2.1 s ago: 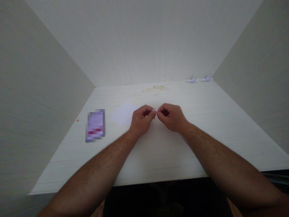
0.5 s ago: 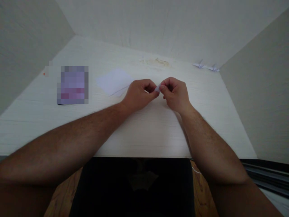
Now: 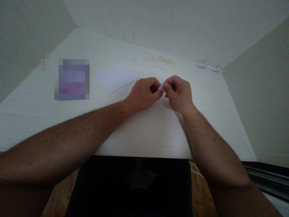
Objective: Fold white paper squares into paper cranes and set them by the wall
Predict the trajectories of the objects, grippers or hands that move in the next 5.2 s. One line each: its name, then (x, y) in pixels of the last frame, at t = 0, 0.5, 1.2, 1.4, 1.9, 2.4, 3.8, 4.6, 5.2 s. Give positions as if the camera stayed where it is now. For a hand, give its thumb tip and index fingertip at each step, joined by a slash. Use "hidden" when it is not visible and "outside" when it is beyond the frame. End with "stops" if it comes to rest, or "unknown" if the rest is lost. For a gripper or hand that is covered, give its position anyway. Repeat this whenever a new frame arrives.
left hand: (161, 92)/(158, 94) (164, 92)/(158, 97) (164, 86)/(160, 85) (163, 86)/(159, 84) (162, 87)/(159, 85) (163, 83)/(159, 85) (157, 87)/(156, 89) (157, 87)/(156, 88) (157, 87)/(155, 90)
right hand: (162, 82)/(164, 88) (164, 86)/(165, 89) (163, 83)/(168, 83) (163, 83)/(167, 84) (164, 82)/(167, 83) (164, 85)/(163, 86) (164, 84)/(167, 85) (161, 88)/(158, 91) (159, 88)/(159, 94)

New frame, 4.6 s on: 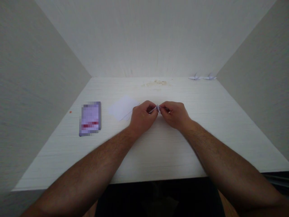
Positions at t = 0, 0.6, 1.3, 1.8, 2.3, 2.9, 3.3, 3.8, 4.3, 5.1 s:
white paper crane: (158, 109) (158, 109) (158, 111) (158, 111) (159, 113) (159, 115) (159, 115) (159, 115) (160, 116) (155, 104)
left hand: (157, 109)/(156, 109) (157, 109)/(156, 111) (159, 109)/(155, 111) (157, 108)/(154, 111) (157, 110)/(155, 114) (157, 111)/(154, 116) (157, 112)/(155, 116) (156, 112)/(154, 116) (156, 113)/(155, 117) (151, 101)/(148, 105)
right hand: (160, 108)/(159, 111) (159, 109)/(160, 113) (157, 111)/(161, 116) (161, 112)/(162, 116) (164, 114)/(164, 118) (166, 117)/(166, 120) (167, 118)/(167, 120) (167, 118)/(167, 121) (167, 119)/(167, 121) (173, 100)/(173, 106)

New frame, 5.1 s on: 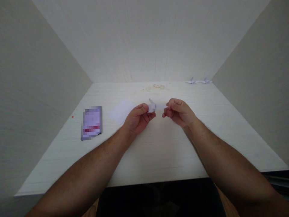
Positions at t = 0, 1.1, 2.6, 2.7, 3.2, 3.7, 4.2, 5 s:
white paper crane: (154, 107) (160, 113) (161, 111) (161, 112) (159, 109) (158, 107) (158, 112) (157, 112)
left hand: (150, 105)/(148, 109) (159, 113)/(157, 115) (156, 112)/(153, 117) (155, 112)/(153, 117) (150, 108)/(151, 112) (152, 107)/(151, 112) (156, 109)/(154, 114) (150, 109)/(149, 115)
right hand: (171, 103)/(171, 109) (163, 108)/(166, 114) (168, 106)/(169, 114) (168, 107)/(169, 114) (170, 111)/(168, 115) (171, 95)/(166, 109) (161, 111)/(164, 116) (168, 111)/(168, 115)

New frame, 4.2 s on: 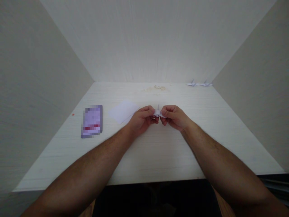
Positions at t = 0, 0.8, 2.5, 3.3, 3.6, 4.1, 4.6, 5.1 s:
white paper crane: (158, 113) (157, 113) (188, 86) (209, 87) stops
left hand: (156, 110)/(154, 114) (151, 110)/(150, 116) (154, 103)/(158, 108) (158, 106)/(158, 111) stops
right hand: (161, 112)/(164, 117) (168, 112)/(168, 117) (194, 89)/(192, 92) (216, 88)/(214, 89) unknown

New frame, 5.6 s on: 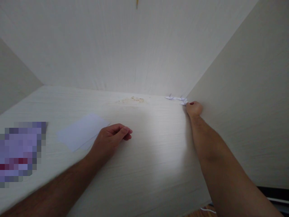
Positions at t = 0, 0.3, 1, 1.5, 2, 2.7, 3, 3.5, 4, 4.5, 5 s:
white paper square: (82, 131) (82, 131) (82, 131) (82, 131) (82, 131) (84, 130) (86, 130) (85, 129) (86, 128) (82, 130) (117, 129)
left hand: (130, 127)/(131, 133) (130, 127)/(131, 133) (133, 131)/(132, 137) (134, 139)/(133, 145) (134, 141)/(131, 147) (88, 135)/(80, 122) (89, 136)/(81, 123) (89, 136)/(80, 122) (89, 134)/(79, 120) (78, 124)/(81, 124) (108, 123)/(107, 124)
right hand: (188, 104)/(189, 105) (188, 104)/(189, 105) (182, 119)/(183, 122) (137, 123)/(140, 126) (134, 121)/(138, 125) (136, 119)/(141, 123) (137, 119)/(141, 123) (136, 120)/(140, 123) (136, 120)/(140, 123) (135, 120)/(140, 123) (135, 118)/(137, 123)

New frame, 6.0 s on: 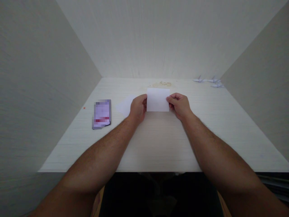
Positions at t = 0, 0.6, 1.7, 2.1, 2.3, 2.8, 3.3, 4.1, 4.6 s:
white paper square: (158, 99) (158, 99) (155, 93) (161, 93) (162, 94) (163, 94) (162, 95) (162, 97) (161, 98)
left hand: (147, 95)/(150, 99) (153, 98)/(151, 100) (150, 96)/(149, 96) (153, 99)/(158, 99) (155, 100)/(159, 100) (155, 100)/(159, 101) (150, 96)/(153, 95) (155, 97)/(153, 100) (155, 98)/(153, 102)
right hand: (166, 98)/(170, 100) (166, 97)/(170, 100) (164, 105)/(164, 99) (168, 96)/(171, 98) (168, 96)/(172, 98) (168, 96)/(172, 98) (168, 96)/(172, 98) stops

